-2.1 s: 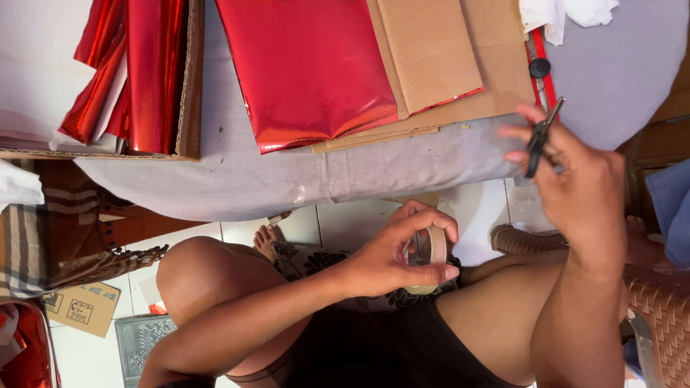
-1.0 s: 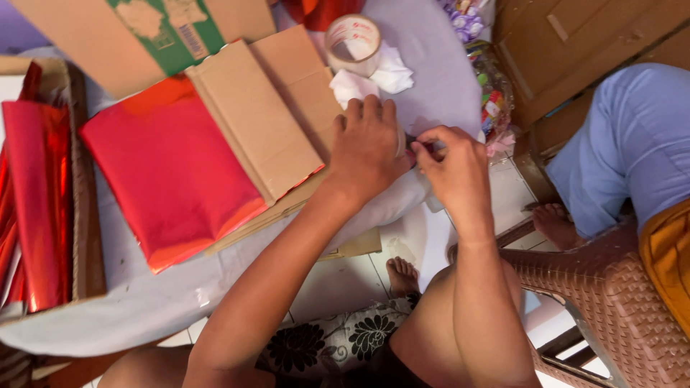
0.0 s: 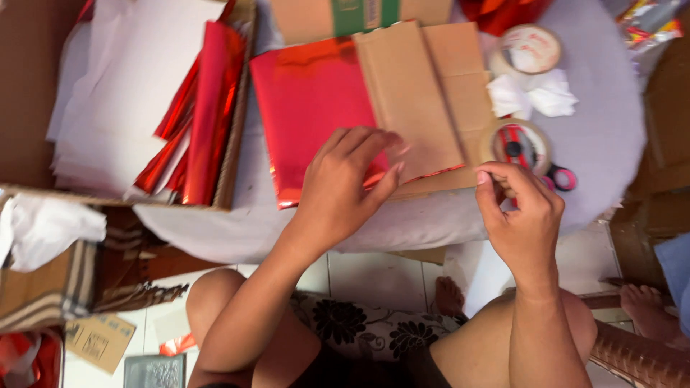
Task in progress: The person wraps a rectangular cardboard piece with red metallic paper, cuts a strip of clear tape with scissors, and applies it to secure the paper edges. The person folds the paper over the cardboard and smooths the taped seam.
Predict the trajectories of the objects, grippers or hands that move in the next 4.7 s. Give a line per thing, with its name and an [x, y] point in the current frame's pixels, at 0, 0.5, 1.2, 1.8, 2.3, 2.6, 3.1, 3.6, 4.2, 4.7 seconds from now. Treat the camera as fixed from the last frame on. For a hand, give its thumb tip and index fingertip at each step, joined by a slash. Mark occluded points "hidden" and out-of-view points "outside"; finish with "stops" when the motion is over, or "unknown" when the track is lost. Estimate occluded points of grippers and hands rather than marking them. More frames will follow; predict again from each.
left hand: [399, 171]/[398, 144] [325, 192]/[326, 162] [326, 201]/[323, 167] [360, 217]/[359, 183] [375, 237]/[395, 218] [373, 235]/[395, 218] [365, 223]/[388, 203] [278, 170]/[265, 128] [298, 168]/[282, 130] [347, 197]/[354, 162]
right hand: [486, 174]/[480, 171] [410, 167]/[402, 165] [395, 218]/[387, 210] [417, 232]/[412, 222] [418, 228]/[415, 225] [420, 228]/[417, 227] [449, 221]/[450, 220] [406, 194]/[412, 189] [405, 167]/[416, 152] [408, 164]/[418, 150]

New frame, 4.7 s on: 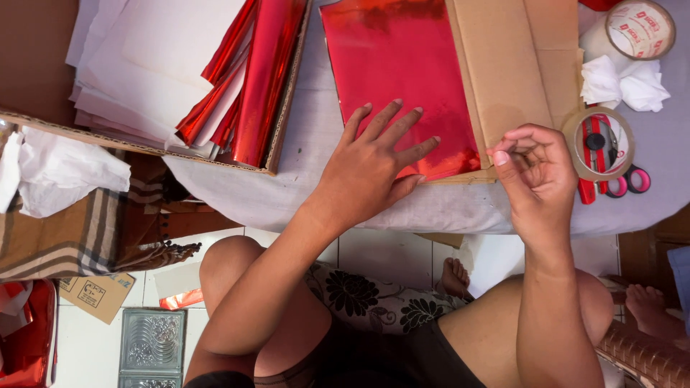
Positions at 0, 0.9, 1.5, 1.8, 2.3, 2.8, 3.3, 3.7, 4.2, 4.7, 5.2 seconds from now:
cardboard wrapped in red metallic paper: [437, 84] [437, 84] [438, 82] [441, 83] [460, 89] [478, 97] [530, 68] [525, 88] [409, 150] [420, 123] [419, 113]
left hand: [417, 178]/[433, 141] [447, 180]/[470, 152] [350, 198]/[402, 158] [361, 179]/[393, 173] [394, 160]/[411, 162] [410, 175]/[441, 178] [425, 187]/[457, 170] [467, 221]/[498, 205] [448, 211]/[468, 253] [457, 226]/[441, 179] [369, 204]/[427, 159]
right hand: [499, 151]/[513, 136] [503, 148]/[513, 134] [492, 165]/[504, 149] [477, 165]/[486, 149] [517, 172]/[533, 157] [520, 189]/[535, 175] [563, 212]/[541, 179] [501, 173]/[486, 175] [555, 189]/[531, 163] [487, 210]/[515, 163] [485, 237]/[507, 185]

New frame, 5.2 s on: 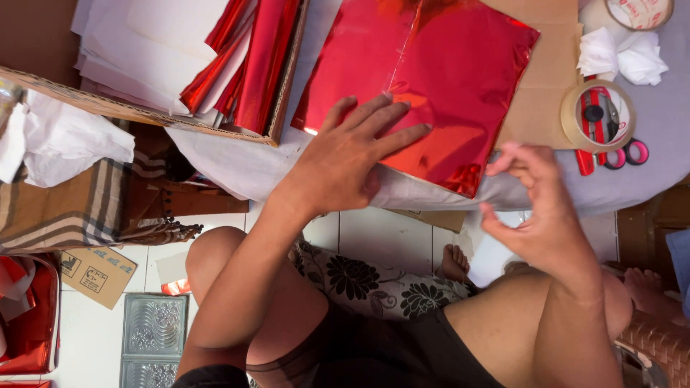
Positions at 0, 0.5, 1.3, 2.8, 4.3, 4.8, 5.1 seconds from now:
cardboard wrapped in red metallic paper: [418, 81] [424, 67] [418, 58] [422, 60] [421, 59] [414, 58] [414, 69]
left hand: [369, 175]/[426, 126] [405, 121]/[425, 120] [475, 115]/[482, 116] [496, 113]/[503, 112] [478, 124]/[489, 124] [409, 100]/[429, 97] [406, 102]/[431, 97]
right hand: [484, 205]/[504, 149] [490, 176]/[568, 157] [511, 176]/[665, 124] [533, 127]/[564, 126] [519, 133]/[505, 140] [502, 119]/[500, 114] [485, 172]/[484, 169]

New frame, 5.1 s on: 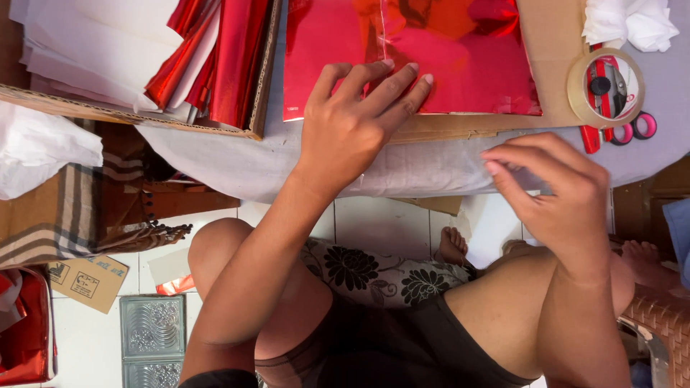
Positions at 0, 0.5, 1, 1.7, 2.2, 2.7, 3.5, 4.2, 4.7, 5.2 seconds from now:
cardboard wrapped in red metallic paper: [408, 45] [420, 52] [428, 40] [431, 16] [427, 17] [422, 24] [426, 37] [426, 29] [422, 30] [427, 43]
left hand: [400, 83]/[427, 77] [415, 92]/[441, 83] [420, 86]/[446, 78] [434, 39]/[447, 36] [437, 42]/[445, 45] [427, 60]/[444, 62] [475, 103]/[464, 93] [412, 77]/[442, 76] [392, 80]/[428, 78] [397, 87]/[427, 82]
right hand: [489, 156]/[487, 154] [475, 175]/[472, 172] [523, 166]/[530, 164] [512, 70]/[551, 80] [507, 56]/[535, 80] [536, 63]/[524, 89] [498, 105]/[498, 108] [474, 86]/[475, 93] [488, 77]/[487, 89] [448, 161]/[443, 157]

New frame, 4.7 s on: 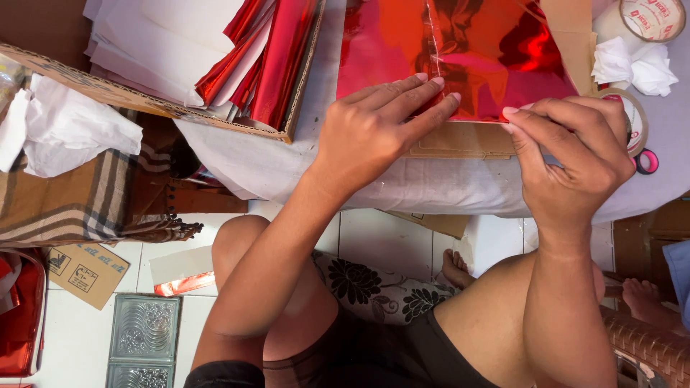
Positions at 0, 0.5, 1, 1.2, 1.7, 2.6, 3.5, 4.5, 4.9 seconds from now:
cardboard wrapped in red metallic paper: [453, 56] [457, 68] [467, 74] [467, 72] [470, 75] [460, 71] [451, 81] [448, 72] [450, 69]
left hand: [421, 97]/[455, 98] [425, 105]/[453, 102] [434, 118]/[462, 115] [432, 121]/[460, 117] [441, 104]/[469, 101] [433, 101]/[464, 98] [437, 123]/[453, 124] [426, 106]/[452, 96] [419, 100]/[449, 94]
right hand: [509, 102]/[508, 112] [466, 176]/[462, 172] [465, 189]/[465, 189] [474, 194]/[473, 195] [544, 132]/[555, 144] [504, 110]/[538, 129] [493, 139]/[508, 121] [426, 200]/[424, 179] [430, 194]/[432, 185]

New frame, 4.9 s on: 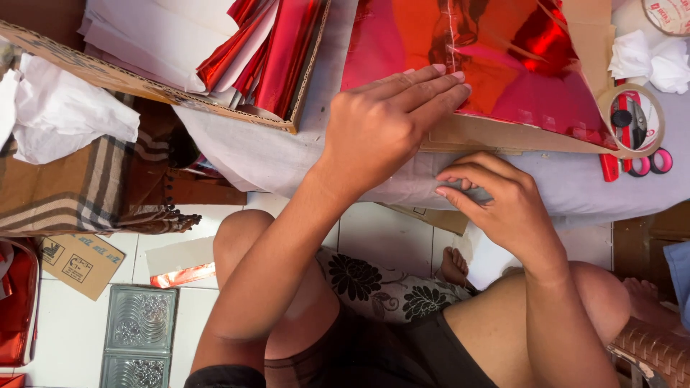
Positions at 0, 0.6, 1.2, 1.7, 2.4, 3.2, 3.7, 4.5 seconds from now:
cardboard wrapped in red metallic paper: [469, 59] [476, 55] [480, 42] [475, 45] [473, 51] [476, 65] [480, 73] [482, 63]
left hand: [435, 92]/[466, 86] [433, 88]/[467, 81] [447, 63]/[475, 60] [452, 62]/[475, 68] [453, 76]/[478, 82] [470, 131]/[494, 118] [459, 131]/[487, 139] [439, 102]/[471, 102]
right hand: [439, 191]/[442, 182] [460, 208]/[462, 210] [543, 83]/[647, 67] [532, 89]/[640, 52] [519, 92]/[561, 103] [515, 122]/[526, 125] [504, 128]/[515, 104] [559, 108]/[546, 110]

